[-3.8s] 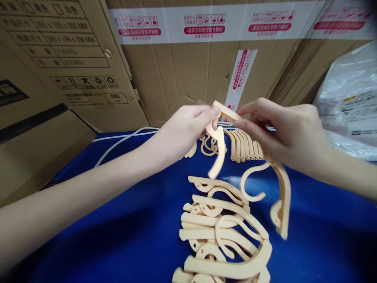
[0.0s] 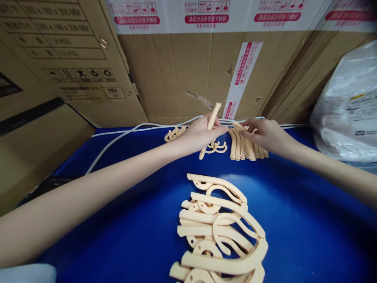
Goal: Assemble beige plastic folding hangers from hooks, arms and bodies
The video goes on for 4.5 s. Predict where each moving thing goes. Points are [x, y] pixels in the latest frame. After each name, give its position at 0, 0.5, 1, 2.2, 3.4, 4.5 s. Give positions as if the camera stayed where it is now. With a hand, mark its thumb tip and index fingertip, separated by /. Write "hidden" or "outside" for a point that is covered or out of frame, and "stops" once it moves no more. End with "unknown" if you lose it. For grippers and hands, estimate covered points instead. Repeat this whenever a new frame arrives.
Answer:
beige folding hanger: [211, 123] [212, 108] hidden [233, 124] [296, 152] [221, 124]
beige hanger arm: [243, 130] [233, 131] [232, 132] hidden hidden hidden
left hand: [228, 128]/[221, 129] [223, 105]/[217, 123] unknown
right hand: [241, 132]/[240, 130] [232, 131]/[230, 132] [232, 131]/[231, 129] [240, 115]/[235, 116] [252, 115]/[256, 131] [238, 125]/[238, 122]

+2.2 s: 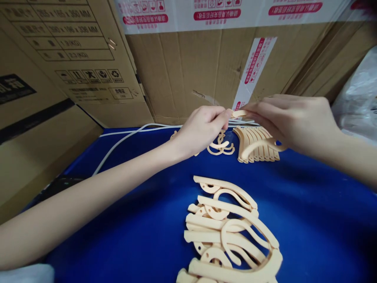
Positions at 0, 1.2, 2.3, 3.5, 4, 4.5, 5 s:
beige folding hanger: [244, 126] [316, 157] [230, 125] hidden hidden hidden hidden
beige hanger arm: hidden hidden hidden [266, 136] [252, 135] [251, 140] [249, 140]
left hand: [231, 110]/[224, 130] [219, 127]/[215, 137] [222, 121]/[222, 134] [194, 128]/[189, 128] [211, 180]/[213, 174] [212, 170]/[215, 167] [247, 171]/[248, 151]
right hand: [252, 116]/[245, 117] [264, 115]/[268, 132] [249, 126]/[249, 123] [261, 139]/[262, 137] [260, 147]/[250, 147] [257, 149]/[250, 147] [258, 151]/[249, 150]

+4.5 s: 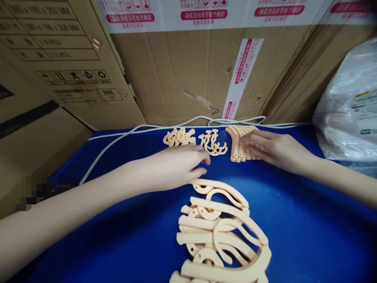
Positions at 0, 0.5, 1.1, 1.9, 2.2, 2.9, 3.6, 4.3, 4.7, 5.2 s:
beige folding hanger: [230, 237] [230, 237] [230, 235] [267, 173] [241, 149] [212, 122] [218, 139] [231, 121] [227, 129] [220, 144]
beige hanger arm: hidden hidden hidden hidden hidden hidden [264, 134] [244, 134] hidden hidden
left hand: [204, 171]/[208, 167] [238, 170]/[240, 151] [213, 189]/[209, 183] [231, 118]/[218, 139] [184, 126]/[178, 134] [218, 134]/[218, 137] [222, 157]/[229, 145] [234, 140]/[239, 131] unknown
right hand: [248, 148]/[241, 147] [248, 150]/[241, 149] [223, 213]/[231, 215] [239, 128]/[242, 130] unknown

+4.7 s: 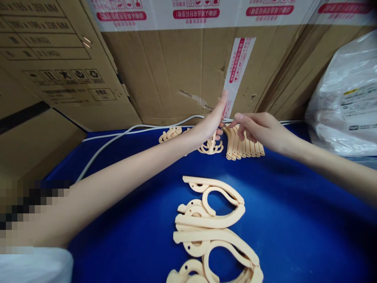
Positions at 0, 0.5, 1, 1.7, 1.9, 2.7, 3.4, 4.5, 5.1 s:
beige folding hanger: [221, 128] [214, 143] [230, 130] [260, 149] [248, 114] [219, 125] hidden hidden hidden
beige hanger arm: hidden hidden hidden hidden hidden hidden [250, 128] [245, 140] [244, 141]
right hand: [233, 118]/[231, 131] [212, 143]/[214, 132] [233, 125]/[230, 124] [255, 109]/[248, 105] [266, 102]/[271, 95] [215, 121]/[218, 132] [252, 129]/[251, 127] [251, 145]/[245, 145] [252, 143]/[246, 143]

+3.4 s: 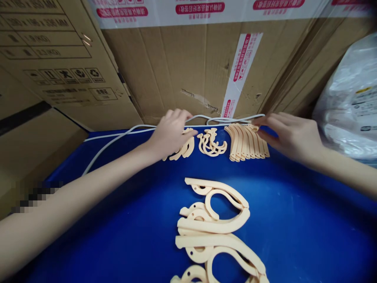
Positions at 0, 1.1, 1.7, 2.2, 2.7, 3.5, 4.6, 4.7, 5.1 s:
beige folding hanger: [217, 206] [217, 206] [217, 206] [219, 202] [232, 176] [282, 147] [216, 134] [221, 130] [223, 123]
beige hanger arm: [256, 129] [249, 141] [248, 142] hidden hidden hidden hidden hidden hidden
left hand: [197, 133]/[193, 121] [234, 163]/[235, 142] [233, 160]/[235, 144] [210, 163]/[209, 163] [214, 138]/[214, 142] [178, 122]/[170, 134] [222, 150]/[232, 139] [221, 153]/[231, 141] [232, 136]/[231, 132]
right hand: [257, 130]/[257, 128] [257, 146]/[249, 146] [257, 145]/[251, 144] [217, 185]/[217, 184] unknown

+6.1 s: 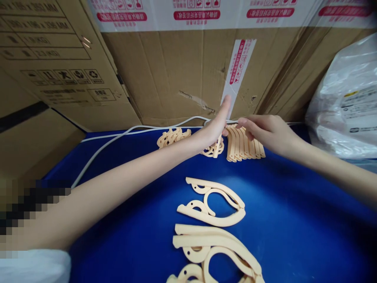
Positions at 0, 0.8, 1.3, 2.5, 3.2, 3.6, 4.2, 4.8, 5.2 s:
beige folding hanger: [230, 124] [233, 122] [302, 156] hidden hidden hidden hidden hidden hidden
beige folding hanger: [214, 202] [214, 202] [214, 202] [214, 202] [214, 202] [214, 202] [214, 202] [226, 172] [243, 158]
beige hanger arm: hidden hidden hidden [244, 114] [275, 106] [260, 141] hidden hidden hidden
beige hanger clip: hidden hidden hidden [181, 105] [183, 128] hidden hidden hidden hidden
right hand: [238, 122]/[240, 133] [238, 126]/[234, 127] [248, 120]/[248, 130] [238, 109]/[229, 118] [275, 105]/[277, 102] [264, 143]/[259, 142] [255, 157]/[247, 155] [217, 148]/[216, 141] [210, 126]/[212, 137]

